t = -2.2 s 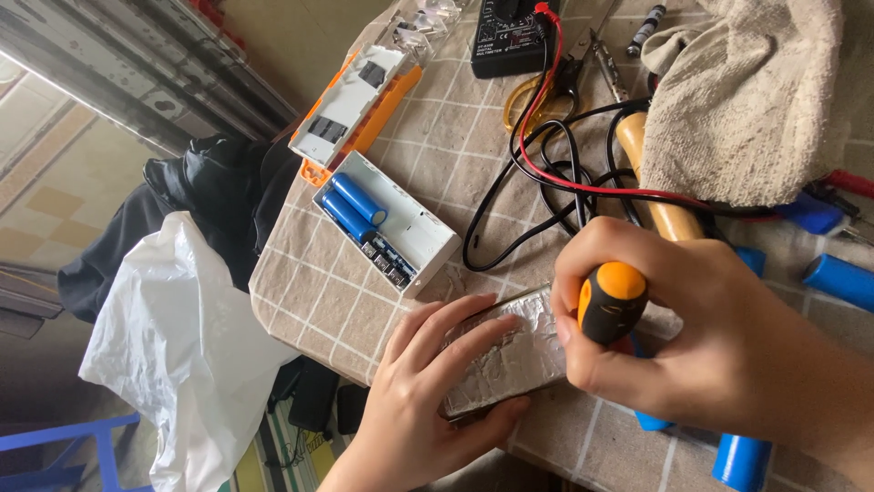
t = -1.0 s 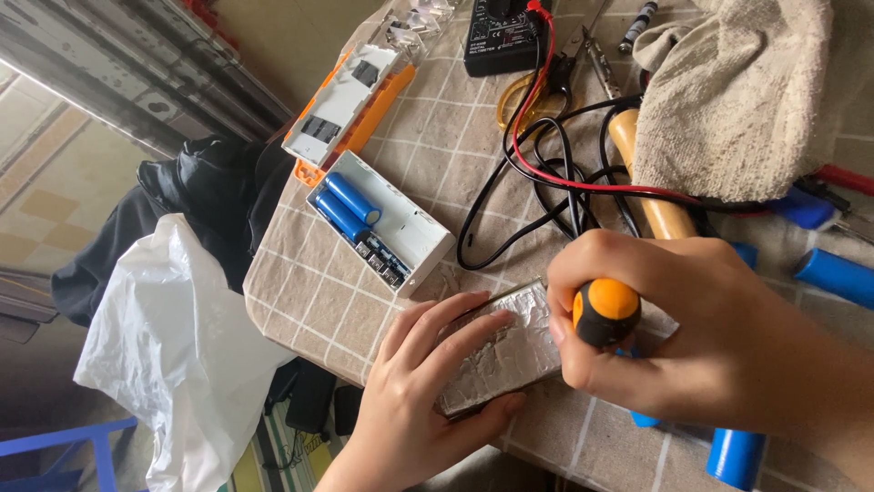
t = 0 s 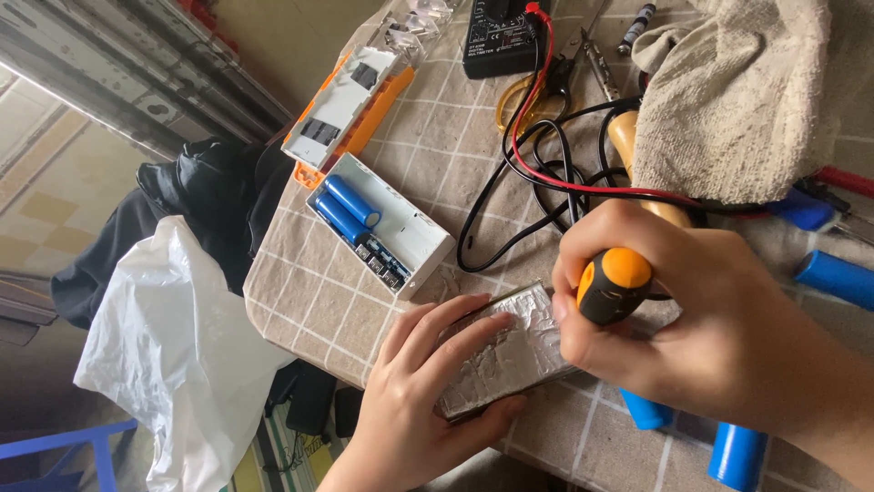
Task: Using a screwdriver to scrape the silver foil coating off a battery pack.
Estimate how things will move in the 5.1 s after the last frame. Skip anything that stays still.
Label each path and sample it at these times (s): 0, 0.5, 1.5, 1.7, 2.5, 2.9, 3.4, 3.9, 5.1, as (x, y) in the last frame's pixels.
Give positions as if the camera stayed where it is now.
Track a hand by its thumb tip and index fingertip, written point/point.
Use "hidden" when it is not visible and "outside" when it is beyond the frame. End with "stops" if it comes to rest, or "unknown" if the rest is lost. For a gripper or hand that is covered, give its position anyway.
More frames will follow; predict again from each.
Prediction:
orange and black screwdriver: (612, 286) (613, 288) (616, 274) (619, 270) (615, 273) (620, 260) (626, 246) (623, 248) (613, 259)
right hand: (557, 316)/(568, 292) (561, 318)/(569, 295) (551, 306)/(574, 279) (565, 307)/(576, 278) (551, 304)/(569, 274) (563, 294)/(581, 263) (561, 274)/(588, 248) (558, 276)/(588, 249) (554, 288)/(587, 252)

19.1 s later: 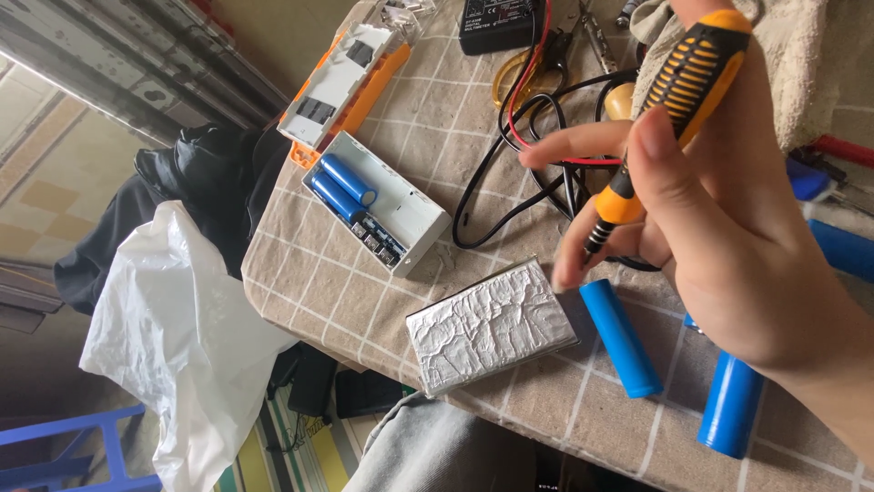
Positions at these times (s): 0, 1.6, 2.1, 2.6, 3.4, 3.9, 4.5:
orange and black screwdriver: (669, 123) (687, 108) (677, 115) (658, 140) (524, 359) (513, 354) (541, 285)
right hand: (645, 125)/(651, 11) (646, 135)/(609, 141) (672, 126)/(610, 129) (662, 145)/(577, 187) (481, 346)/(465, 340) (476, 364)/(452, 333) (486, 304)/(484, 268)

